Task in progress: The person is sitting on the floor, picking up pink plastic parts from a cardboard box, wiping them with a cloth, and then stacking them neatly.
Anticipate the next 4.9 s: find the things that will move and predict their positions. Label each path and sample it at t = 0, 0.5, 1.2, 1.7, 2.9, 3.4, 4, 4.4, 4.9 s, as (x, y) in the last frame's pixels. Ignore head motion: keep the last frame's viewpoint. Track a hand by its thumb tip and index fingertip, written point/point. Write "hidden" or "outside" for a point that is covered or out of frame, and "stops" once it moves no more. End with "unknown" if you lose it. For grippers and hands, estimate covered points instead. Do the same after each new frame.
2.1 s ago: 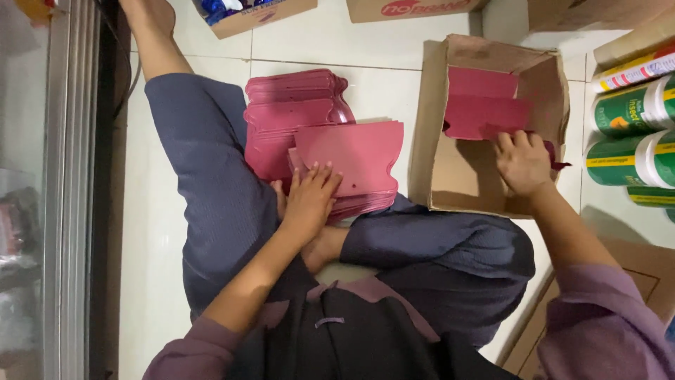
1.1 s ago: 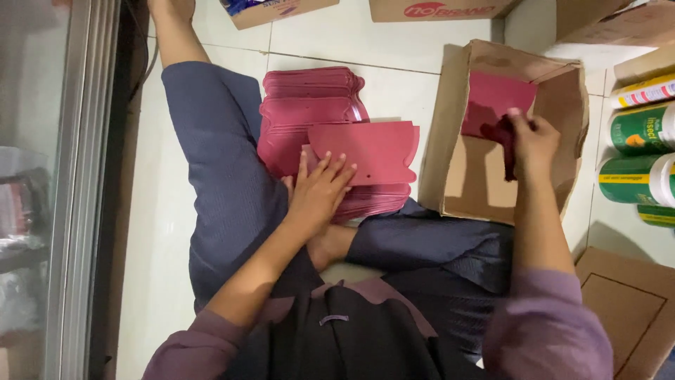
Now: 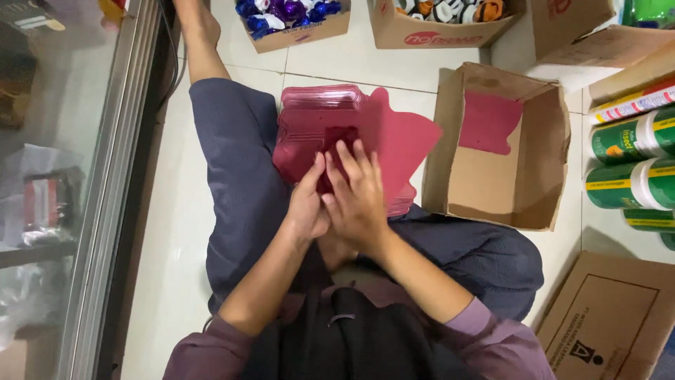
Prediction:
dark maroon cloth: (340, 146) (371, 142) (419, 180) (345, 200) (337, 184) (333, 164) (346, 184) (344, 185) (436, 183)
pink plastic sheet: (386, 148) (373, 132) (375, 143) (339, 181) (343, 153) (382, 175) (359, 150) (354, 142) (372, 166)
left hand: (320, 155)/(336, 144) (317, 152)/(339, 133) (314, 146)/(328, 141) (314, 144)/(345, 147) (287, 146)/(334, 150) (311, 157)/(330, 153) (285, 136)/(340, 139) (276, 134)/(328, 134) (359, 182)/(371, 152)
right hand: (322, 193)/(324, 157) (348, 181)/(359, 147) (399, 171)/(409, 145) (326, 219)/(321, 195) (335, 204)/(334, 176) (323, 195)/(322, 165) (352, 208)/(346, 181) (347, 206)/(343, 187) (421, 179)/(435, 160)

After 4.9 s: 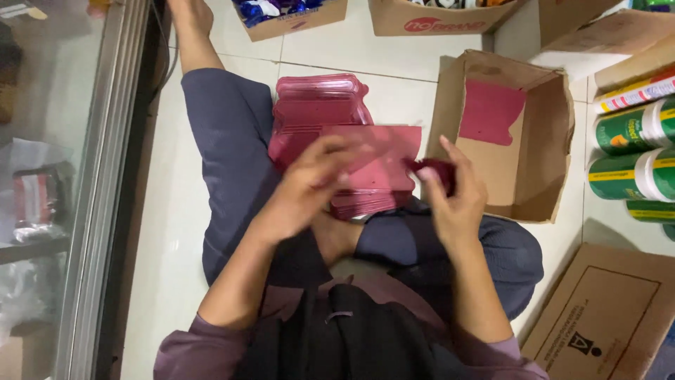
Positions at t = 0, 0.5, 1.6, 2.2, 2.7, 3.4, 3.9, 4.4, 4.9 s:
dark maroon cloth: (437, 174) (509, 164) (482, 148) (443, 180) (413, 193) (423, 174) (413, 148) (382, 111) (405, 102)
pink plastic sheet: (369, 158) (550, 104) (495, 104) (495, 113) stops
pink plastic sheet: hidden (374, 155) (374, 155) (371, 163) (363, 173) (351, 156) (337, 143) (350, 163) (362, 170)
left hand: (355, 174)/(368, 143) (359, 169)/(364, 139) (345, 193)/(348, 166) (350, 175)/(360, 167) (337, 180)/(348, 184) (322, 159)/(331, 144) (289, 152)/(313, 138) (323, 150)/(311, 150) (315, 138)/(329, 139)
right hand: (421, 170)/(436, 151) (537, 144)/(531, 146) (494, 131)/(487, 140) (450, 156)/(446, 165) (390, 187)/(392, 166) (426, 141)/(425, 136) (420, 139)/(421, 121) (363, 154)/(370, 109) (383, 141)/(398, 95)

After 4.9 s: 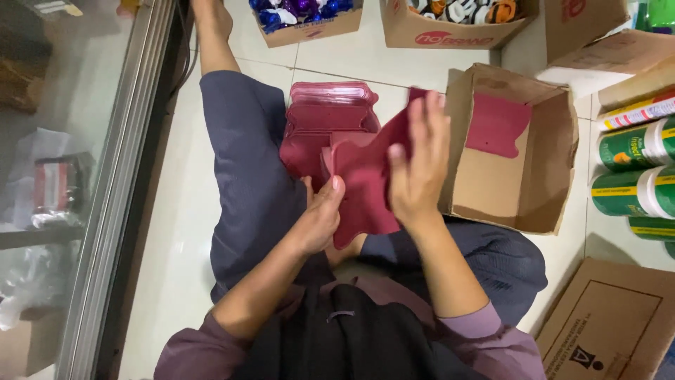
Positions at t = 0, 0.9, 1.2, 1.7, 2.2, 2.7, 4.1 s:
dark maroon cloth: (416, 111) (372, 130) (339, 178) (349, 197) (422, 229) (361, 211) (404, 126)
pink plastic sheet: (371, 174) (407, 163) (367, 132) (352, 128) (370, 137) (357, 140) (357, 161)
left hand: (328, 141)/(339, 145) (316, 139)/(356, 138) (316, 139)/(359, 136) (305, 134)/(334, 131) (330, 129)/(347, 125) (333, 131)/(359, 139) (334, 148)/(303, 165)
right hand: (393, 147)/(409, 104) (343, 179)/(343, 139) (337, 212)/(332, 180) (341, 215)/(342, 199) (439, 182)/(425, 171) (347, 226)/(354, 202) (376, 163)/(390, 129)

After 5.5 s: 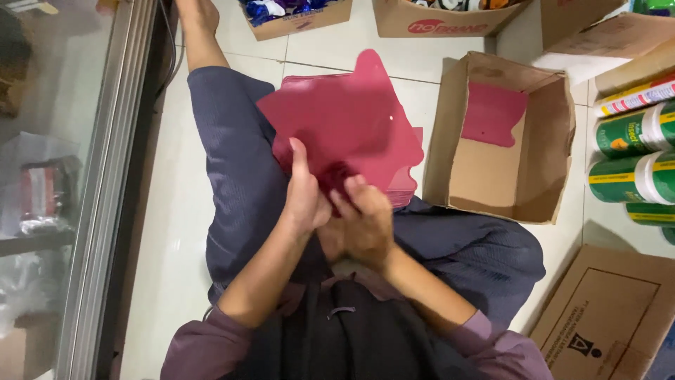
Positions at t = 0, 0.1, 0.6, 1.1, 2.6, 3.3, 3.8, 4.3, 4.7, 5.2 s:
dark maroon cloth: (337, 179) (376, 166) (455, 236) (503, 178) (395, 171) (412, 161) (449, 177) (403, 187) (425, 185) (374, 126)
pink plastic sheet: (343, 127) (337, 128) (412, 213) (527, 132) (495, 116) stops
pink plastic sheet: hidden hidden (373, 152) (373, 152) (373, 152) (373, 152) (372, 160) (362, 187) (375, 151) (355, 120)
left hand: (297, 137)/(330, 145) (287, 130)/(329, 123) (374, 208)/(402, 194) (363, 202)/(371, 177) (378, 188)/(369, 169) (374, 209)/(379, 189) (367, 191)/(370, 185) (341, 192)/(346, 190) (310, 151)/(315, 131) (321, 130)/(331, 120)
right hand: (344, 208)/(338, 191) (376, 191)/(367, 175) (452, 172)/(429, 177) (522, 150)/(526, 149) (406, 168)/(407, 152) (419, 162)/(415, 159) (453, 172)/(456, 166) (423, 170)/(403, 169) (401, 177)/(406, 151) (388, 166)/(383, 149)

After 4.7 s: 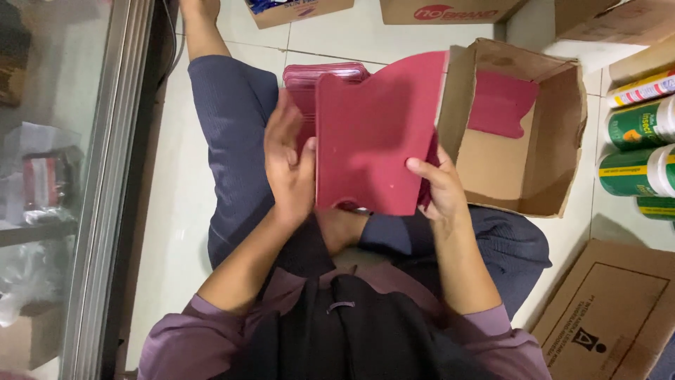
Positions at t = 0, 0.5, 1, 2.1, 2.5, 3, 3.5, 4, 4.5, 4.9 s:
dark maroon cloth: (428, 174) (376, 113) (403, 129) (344, 130) (346, 125) (344, 166) (354, 173) (413, 213) (348, 174) (407, 101)
pink plastic sheet: (377, 137) (356, 105) (370, 115) (406, 136) (413, 142) (370, 111) (355, 108) (373, 124) (362, 131) (360, 145)
left hand: (310, 138)/(315, 117) (322, 117)/(332, 107) (336, 123)/(334, 113) (335, 145)/(326, 136) (344, 137)/(325, 133) (316, 125)/(345, 135) (315, 118)/(320, 104) (333, 126)/(330, 116) (332, 125)/(353, 131) (345, 129)/(326, 147)
right hand: (404, 165)/(410, 139) (390, 154)/(385, 137) (403, 155)/(410, 129) (346, 159)/(346, 131) (346, 155)/(337, 127) (345, 180)/(345, 157) (352, 194)/(346, 175) (413, 177)/(408, 158) (342, 188)/(339, 166) (394, 120)/(401, 94)

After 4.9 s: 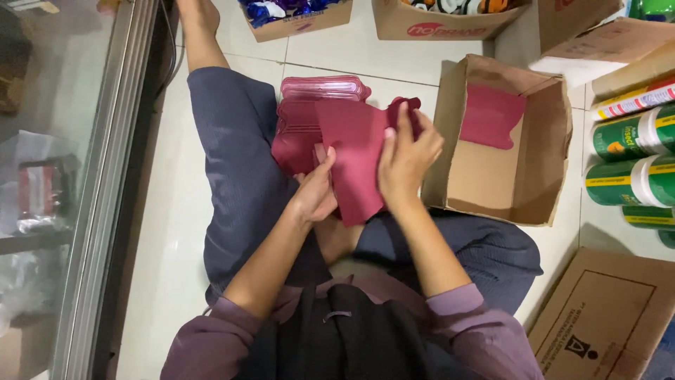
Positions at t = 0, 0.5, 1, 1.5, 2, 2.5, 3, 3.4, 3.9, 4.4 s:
dark maroon cloth: (402, 114) (392, 111) (400, 119) (402, 138) (404, 157) (441, 213) (511, 168) (470, 160) (470, 159) (489, 142)
pink plastic sheet: (356, 156) (363, 163) (355, 154) (346, 133) (341, 113) (395, 187) (530, 123) (491, 118) (490, 117) (491, 111)
pink plastic sheet: hidden hidden hidden hidden hidden (374, 154) (374, 154) (374, 154) (352, 154) (346, 143)
left hand: (341, 140)/(323, 158) (345, 147)/(358, 152) (333, 131)/(344, 142) (307, 121)/(345, 119) (297, 109)/(332, 104) (362, 189)/(374, 177) (358, 205)/(370, 171) (352, 192)/(359, 176) (315, 181)/(298, 147) (313, 162)/(302, 151)
right hand: (389, 132)/(396, 107) (381, 128)/(383, 102) (389, 135)/(392, 110) (391, 154)/(392, 130) (401, 171)/(399, 149) (440, 164)/(418, 181) (526, 146)/(524, 156) (481, 147)/(480, 160) (474, 142)/(478, 153) (505, 119)/(502, 125)

